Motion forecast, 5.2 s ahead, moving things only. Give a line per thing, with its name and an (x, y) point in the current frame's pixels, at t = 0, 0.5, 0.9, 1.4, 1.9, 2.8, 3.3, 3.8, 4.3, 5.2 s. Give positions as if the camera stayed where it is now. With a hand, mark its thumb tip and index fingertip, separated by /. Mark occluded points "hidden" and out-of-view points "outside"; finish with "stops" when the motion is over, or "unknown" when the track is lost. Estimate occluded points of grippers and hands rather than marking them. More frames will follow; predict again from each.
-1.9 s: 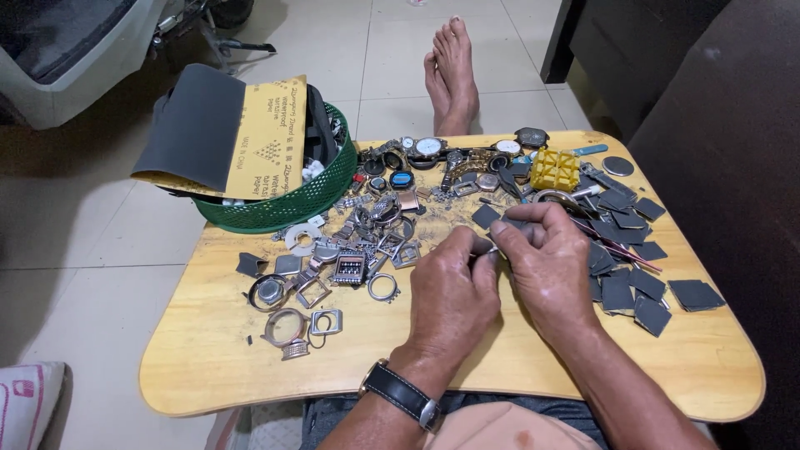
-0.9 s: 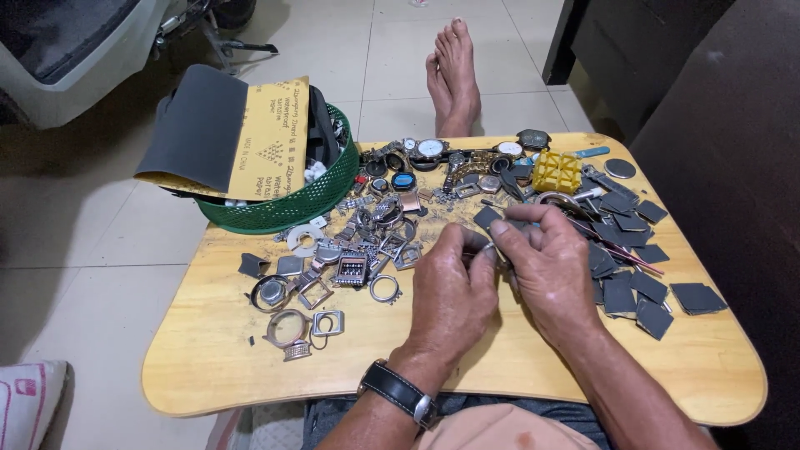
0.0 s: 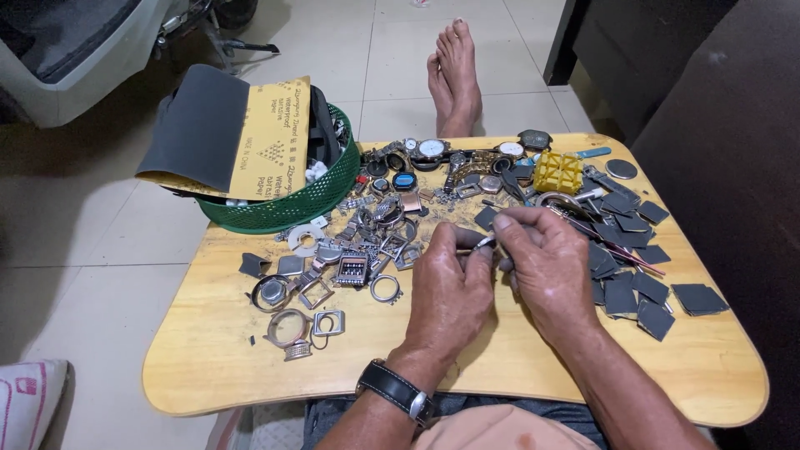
round silver watch case: (485, 244) (485, 242) (493, 241) (482, 245) (482, 242) (489, 253) (504, 259) stops
left hand: (478, 256)/(483, 241) (486, 246)/(488, 238) (485, 248)/(490, 238) (476, 248)/(470, 221) (472, 249)/(475, 232) (463, 242)/(468, 240) (484, 253)/(488, 247) (484, 255)/(479, 221) (478, 249)/(471, 222) (484, 255)/(478, 224)
right hand: (503, 216)/(504, 209) (493, 222)/(492, 222) (498, 222)/(504, 222) (496, 230)/(495, 217) (496, 225)/(511, 219) (498, 231)/(508, 210) (500, 225)/(505, 213) (494, 226)/(499, 213) (503, 224)/(508, 208) (502, 224)/(505, 210)

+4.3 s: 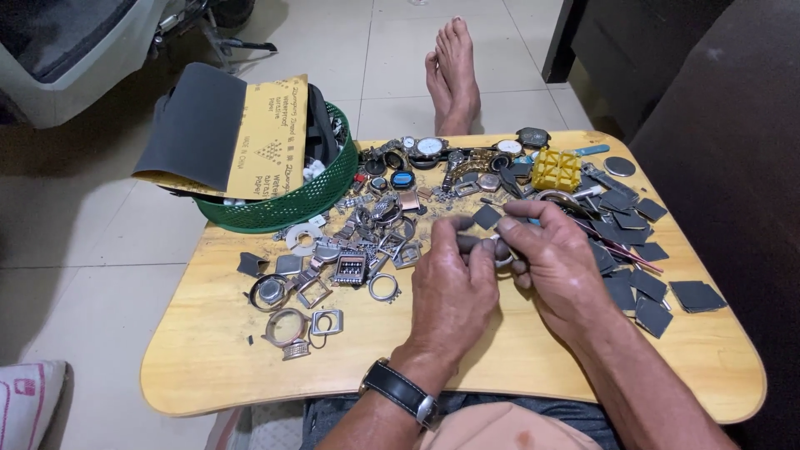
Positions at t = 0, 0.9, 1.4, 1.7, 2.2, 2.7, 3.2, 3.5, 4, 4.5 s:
right hand: (504, 221)/(509, 206) (502, 221)/(505, 208) (499, 222)/(501, 205) (499, 220)/(499, 207) (506, 218)/(506, 209) (498, 228)/(504, 211) (497, 216)/(502, 204) (492, 233)/(497, 222) (497, 225)/(497, 218) (493, 231)/(500, 212)

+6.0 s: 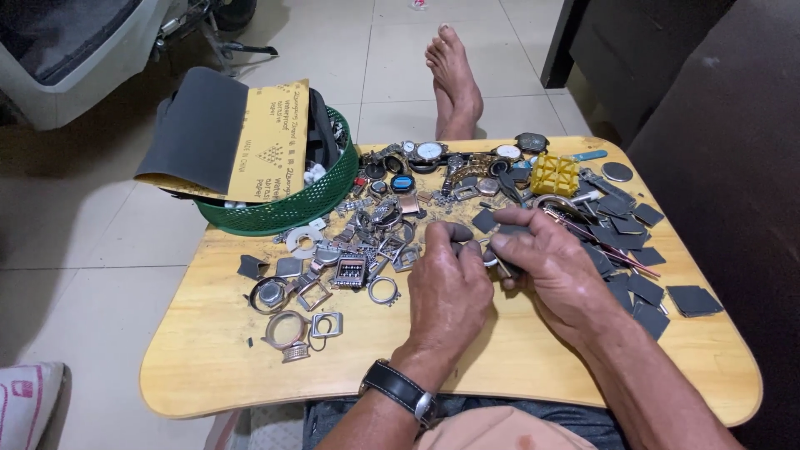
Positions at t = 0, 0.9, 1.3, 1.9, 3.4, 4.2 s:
left hand: (464, 248)/(467, 234) (470, 250)/(470, 234) (471, 250)/(471, 232) (463, 246)/(461, 229) (477, 249)/(487, 249) (472, 249)/(475, 234)
right hand: (488, 237)/(496, 213) (490, 231)/(499, 212) (490, 232)/(503, 213) (490, 236)/(497, 213) (495, 222)/(501, 210) (496, 221)/(505, 206)

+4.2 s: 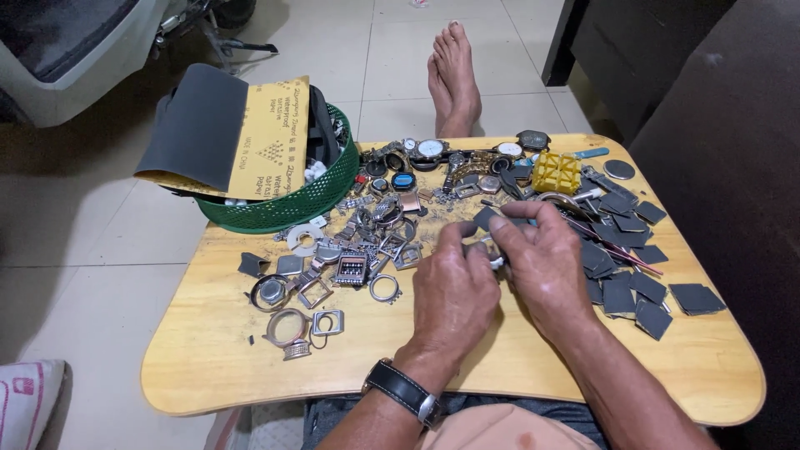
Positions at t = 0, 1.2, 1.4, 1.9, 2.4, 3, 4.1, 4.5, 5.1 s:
left hand: (471, 247)/(475, 233) (458, 243)/(467, 233) (474, 248)/(481, 242) (475, 247)/(482, 247) (467, 247)/(477, 246) (472, 243)/(470, 225) (477, 246)/(490, 244) (472, 247)/(480, 244) (471, 246)/(477, 242)
right hand: (496, 220)/(504, 205) (485, 229)/(498, 212) (499, 216)/(507, 206) (490, 222)/(504, 211) (488, 231)/(501, 214) (483, 231)/(489, 220) (498, 224)/(506, 212) stops

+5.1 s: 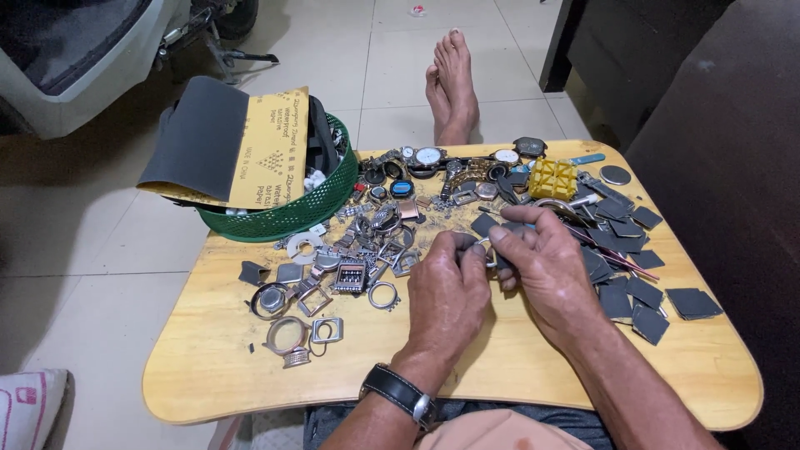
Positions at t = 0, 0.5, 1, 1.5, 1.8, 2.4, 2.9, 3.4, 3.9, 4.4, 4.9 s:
round silver watch case: (489, 255) (493, 254) (492, 257) (493, 252) (500, 256) (508, 260) (487, 252) (508, 258) (494, 252) (478, 251) (507, 265)
left hand: (469, 251)/(475, 246) (470, 247)/(471, 226) (476, 250)/(466, 231) (471, 247)/(479, 244) (479, 249)/(489, 247) (494, 252)/(493, 240) (463, 241)/(472, 236) (488, 246)/(488, 234) (475, 241)/(483, 236) (454, 241)/(460, 232) (491, 253)/(487, 226)
right hand: (493, 231)/(506, 214) (497, 226)/(498, 218) (502, 238)/(495, 221) (503, 224)/(509, 211) (505, 221)/(510, 209) (505, 229)/(498, 220) (495, 233)/(497, 217) (508, 220)/(500, 212) (500, 231)/(496, 214) (488, 242)/(498, 221) (497, 230)/(491, 218)

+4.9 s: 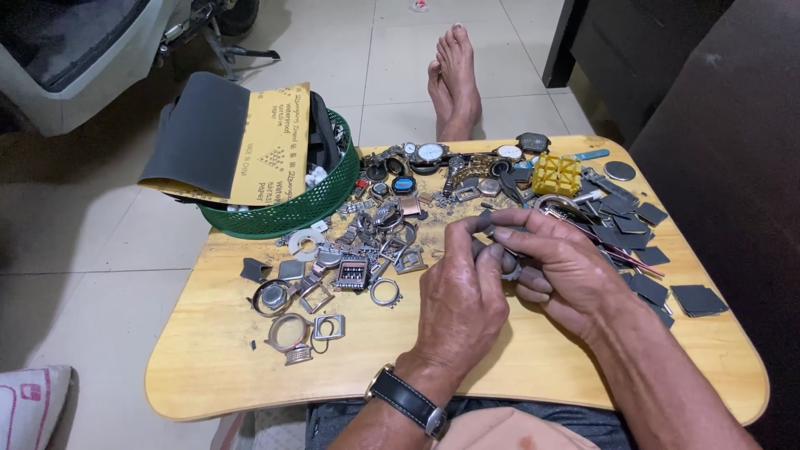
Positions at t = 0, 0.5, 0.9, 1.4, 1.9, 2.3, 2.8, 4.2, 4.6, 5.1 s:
round silver watch case: (509, 261) (484, 252) (493, 261) (485, 249) (488, 267) stops
small dark folded sandpaper piece: (479, 247) (452, 246) stops
left hand: (492, 249)/(489, 222) (461, 236)/(459, 216) (469, 244)/(476, 236) (462, 238)/(471, 237) (466, 238)/(464, 221) (466, 243)/(458, 217) (469, 241)/(467, 219) (462, 244)/(459, 218) (467, 248)/(467, 223) (464, 253)/(464, 224)
right hand: (499, 226)/(493, 214) (492, 226)/(495, 208) (494, 226)/(503, 213) (500, 225)/(510, 210) (483, 241)/(489, 221) (490, 236)/(500, 219) (492, 226)/(498, 215) (486, 236)/(488, 222) (488, 238)/(500, 220) (479, 238)/(489, 226)

